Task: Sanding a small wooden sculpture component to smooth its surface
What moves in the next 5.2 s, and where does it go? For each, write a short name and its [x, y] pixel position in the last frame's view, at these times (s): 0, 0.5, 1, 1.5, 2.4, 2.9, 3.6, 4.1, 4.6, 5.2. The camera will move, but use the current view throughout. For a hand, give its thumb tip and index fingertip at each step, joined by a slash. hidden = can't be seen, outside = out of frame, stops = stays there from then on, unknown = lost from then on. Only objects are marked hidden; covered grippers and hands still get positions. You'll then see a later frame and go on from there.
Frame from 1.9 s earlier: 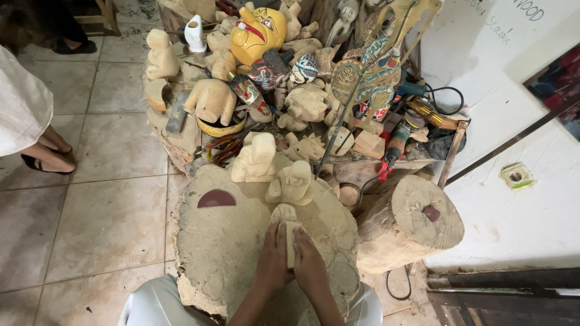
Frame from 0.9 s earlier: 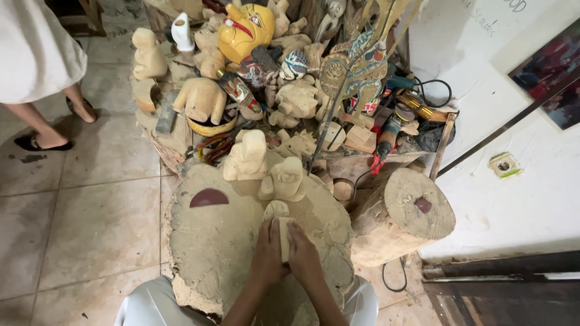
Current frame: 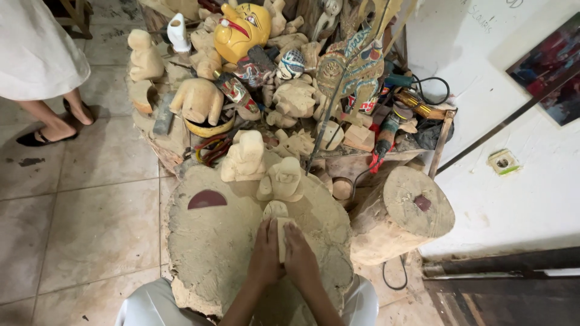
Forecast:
right hand: [286, 241]/[285, 224] [283, 245]/[284, 228] [281, 246]/[280, 228] [291, 240]/[286, 226] [288, 249]/[281, 233] [290, 250]/[282, 235] [287, 247]/[279, 234] [286, 251]/[278, 234] [290, 241]/[285, 228] [289, 248]/[281, 234]

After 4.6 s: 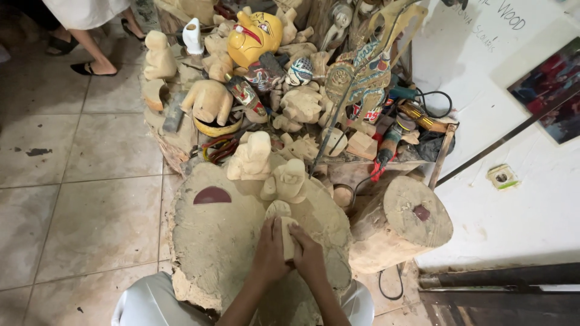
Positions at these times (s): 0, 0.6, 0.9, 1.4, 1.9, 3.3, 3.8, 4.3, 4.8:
right hand: [293, 239]/[289, 226] [292, 246]/[284, 231] [288, 248]/[280, 233] [295, 240]/[290, 226] [291, 251]/[281, 233] [295, 249]/[287, 236] [293, 250]/[285, 239] [303, 245]/[294, 231] [295, 254]/[286, 238]

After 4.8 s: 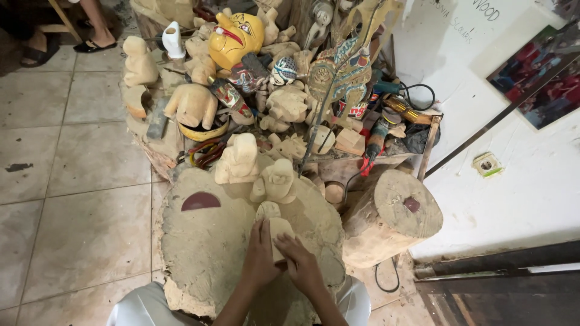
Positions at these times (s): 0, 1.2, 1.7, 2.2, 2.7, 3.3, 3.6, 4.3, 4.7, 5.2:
right hand: [285, 254]/[275, 239] [288, 245]/[280, 233] [280, 252]/[271, 237] [288, 244]/[282, 232] [283, 247]/[276, 234] [278, 253]/[268, 237] [283, 255]/[271, 244] [281, 247]/[273, 236] [283, 241]/[274, 229] [283, 232]/[279, 220]

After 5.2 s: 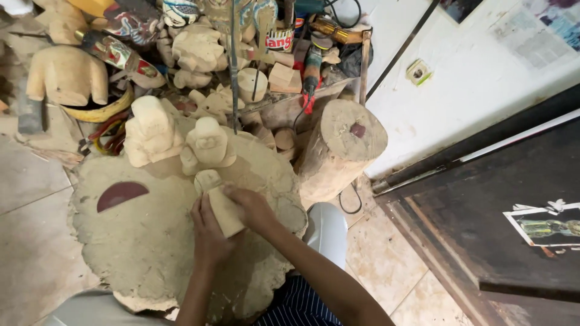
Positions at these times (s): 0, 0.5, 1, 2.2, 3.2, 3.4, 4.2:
right hand: [228, 199]/[221, 188] [222, 205]/[212, 197] [229, 223]/[219, 201] [248, 202]/[237, 192] [237, 215]/[232, 198] [233, 234]/[223, 210] [237, 214]/[225, 201]

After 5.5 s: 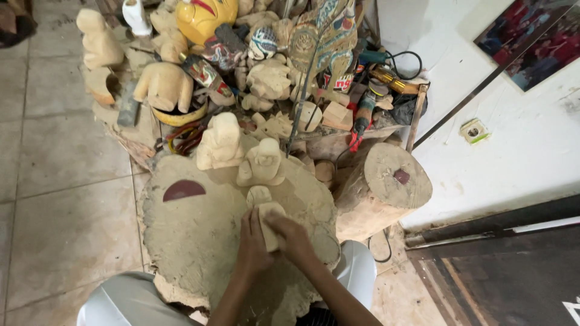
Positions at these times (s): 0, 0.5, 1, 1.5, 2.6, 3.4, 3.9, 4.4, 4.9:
right hand: [268, 230]/[264, 216] [283, 217]/[275, 207] [270, 253]/[265, 222] [273, 219]/[268, 209] [283, 223]/[277, 209] [274, 223]/[269, 209] [279, 228]/[274, 214] [277, 218]/[271, 206] [286, 220]/[278, 208]

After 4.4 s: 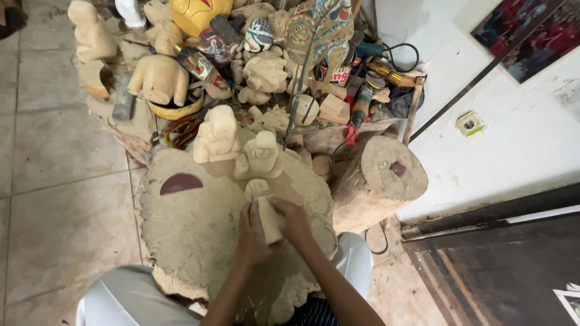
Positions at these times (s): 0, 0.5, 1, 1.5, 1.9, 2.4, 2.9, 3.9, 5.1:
small dusty piece of sandpaper: [287, 225] [288, 221] [286, 221] [297, 232] [290, 217] [290, 214] [287, 211] [288, 219] [296, 241]
right hand: [275, 209]/[268, 198] [284, 211]/[275, 200] [286, 212]/[275, 201] [295, 222]/[285, 211] [288, 206]/[277, 198] [288, 207]/[278, 196] [286, 204]/[275, 195] [286, 208]/[276, 199] [291, 229]/[287, 218]

